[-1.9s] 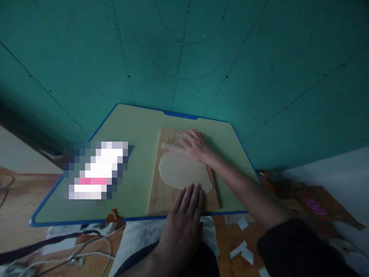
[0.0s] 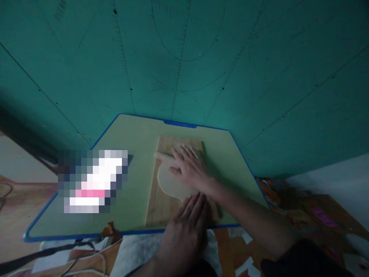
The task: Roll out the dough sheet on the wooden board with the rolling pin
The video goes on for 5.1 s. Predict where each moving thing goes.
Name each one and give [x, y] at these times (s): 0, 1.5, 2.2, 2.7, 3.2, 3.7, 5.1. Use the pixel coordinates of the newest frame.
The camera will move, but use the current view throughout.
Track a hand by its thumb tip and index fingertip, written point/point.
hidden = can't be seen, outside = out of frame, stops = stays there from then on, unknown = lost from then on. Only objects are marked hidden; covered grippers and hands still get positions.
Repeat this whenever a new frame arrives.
wooden rolling pin: [184, 167] [175, 162] [180, 180] [178, 186] [172, 169] [176, 179] [180, 169]
left hand: [201, 224]/[210, 204] [199, 224]/[210, 204] [172, 207]/[176, 188] [155, 207]/[159, 188] [158, 192]/[163, 174] [187, 185]/[190, 166] [186, 172]/[190, 160]
right hand: [168, 167]/[172, 149] [162, 164]/[162, 149] [174, 172]/[171, 159] [171, 177]/[168, 163] [162, 146]/[157, 139] unknown

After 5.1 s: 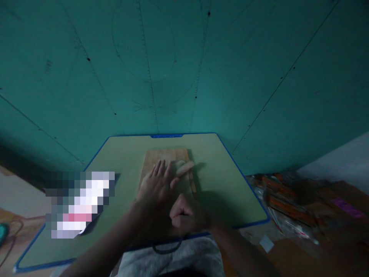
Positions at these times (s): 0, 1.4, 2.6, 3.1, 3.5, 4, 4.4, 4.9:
wooden rolling pin: [166, 181] [172, 198] [175, 205] [178, 210] [176, 208] [168, 194] [169, 199] [169, 194]
left hand: [172, 183]/[175, 170] [163, 208]/[157, 188] [168, 235]/[165, 203] [171, 229]/[170, 203] [166, 224]/[167, 200] [161, 204]/[152, 180] [162, 195]/[154, 178] [158, 186]/[157, 176]
right hand: [173, 226]/[188, 222] [179, 168]/[175, 159] [178, 175]/[173, 162] [185, 182]/[179, 168] [184, 182]/[178, 169] [177, 167]/[173, 157] [182, 175]/[177, 162] [181, 179]/[177, 166]

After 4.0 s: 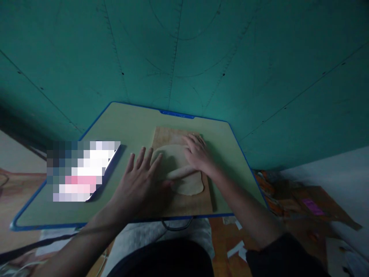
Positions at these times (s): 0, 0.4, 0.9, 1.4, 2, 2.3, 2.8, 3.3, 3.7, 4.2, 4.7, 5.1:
wooden rolling pin: [176, 174] [177, 178] [179, 174] [175, 169] [176, 165] [176, 157] [177, 162] [176, 156] [176, 146] [176, 151] [179, 155] [175, 140]
left hand: [170, 182]/[162, 157] [173, 174]/[164, 156] [170, 165]/[167, 154] [168, 151]/[167, 144] [166, 151]/[167, 147] [166, 139]/[163, 135] [175, 153]/[167, 143] [175, 144]/[165, 138] [169, 127]/[162, 128] [170, 134]/[162, 132] [180, 151]/[168, 143] [171, 128]/[164, 130]
right hand: [188, 149]/[183, 138] [193, 157]/[188, 144] [193, 162]/[189, 148] [190, 159]/[187, 146] [191, 155]/[188, 146] [190, 140]/[186, 134] [189, 147]/[186, 138] [188, 144]/[183, 136] [188, 128]/[183, 124] [187, 136]/[183, 131] [191, 143]/[188, 138] [182, 122]/[179, 119]

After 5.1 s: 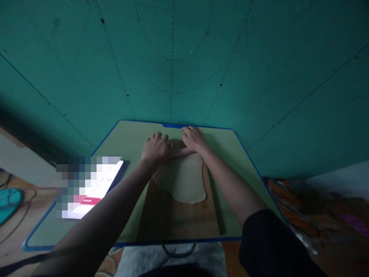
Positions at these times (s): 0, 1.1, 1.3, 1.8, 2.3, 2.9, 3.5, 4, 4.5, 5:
wooden rolling pin: [178, 153] [176, 164] [196, 145] [231, 145] [229, 146] [228, 147] [225, 146] [222, 147] stops
pale dough sheet: [180, 177] [180, 174] [179, 174] [182, 176] [178, 174] [192, 185] [181, 203] [169, 202] [173, 198] [175, 199]
left hand: [172, 143]/[166, 144] [200, 193]/[200, 195] [187, 188]/[187, 186] [165, 162]/[157, 163] [160, 159]/[158, 159] [192, 154]/[187, 155] [190, 176]/[187, 169] [194, 191]/[187, 169] [176, 163]/[172, 163] [184, 161]/[178, 166]
right hand: [183, 135]/[180, 132] [185, 163]/[186, 157] [200, 149]/[203, 150] [234, 143]/[227, 153] [232, 143]/[227, 154] [229, 144]/[224, 154] [226, 144]/[223, 154] [222, 146]/[221, 154] stops

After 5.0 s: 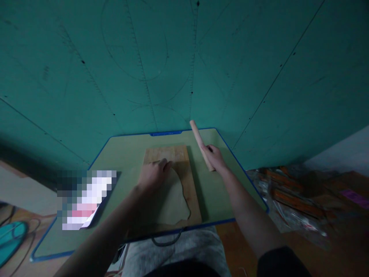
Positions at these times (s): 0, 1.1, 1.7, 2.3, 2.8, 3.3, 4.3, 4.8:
wooden rolling pin: [202, 146] [199, 151] [165, 204] [160, 187] [163, 196] [165, 193] [158, 196] [157, 199]
left hand: [170, 163]/[166, 168] [164, 224]/[164, 198] [149, 209]/[148, 189] [144, 178]/[145, 175] [161, 201]/[154, 184] [155, 206]/[156, 189] [141, 228]/[155, 211] [203, 221]/[191, 194]
right hand: [201, 144]/[205, 153] [197, 152]/[202, 157] [174, 204]/[173, 196] [165, 156]/[164, 158] [170, 172]/[169, 163] [171, 165]/[168, 161] [156, 174]/[148, 165] [158, 178]/[151, 168]

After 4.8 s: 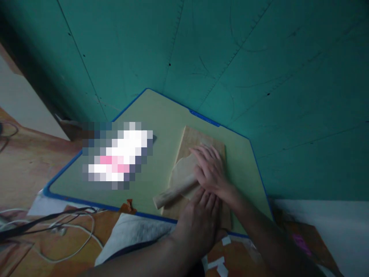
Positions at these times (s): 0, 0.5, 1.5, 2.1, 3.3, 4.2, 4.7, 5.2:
wooden rolling pin: [185, 184] [180, 166] [178, 161] [205, 155] [261, 171] [274, 178] stops
pale dough sheet: [194, 187] [193, 184] [192, 183] [192, 181] [191, 176] [190, 176] [197, 181] [196, 181]
left hand: [231, 229]/[220, 196] [231, 238]/[222, 199] [229, 238]/[222, 198] [209, 216]/[210, 190] [186, 165]/[173, 159] [188, 166]/[185, 165] [231, 172]/[224, 168] [209, 154]/[203, 150]
right hand: [194, 163]/[187, 148] [187, 144]/[180, 136] [175, 145]/[174, 133] [188, 155]/[190, 149] [242, 163]/[242, 157] [200, 158]/[200, 151] [215, 159]/[211, 151] [226, 178]/[229, 184]

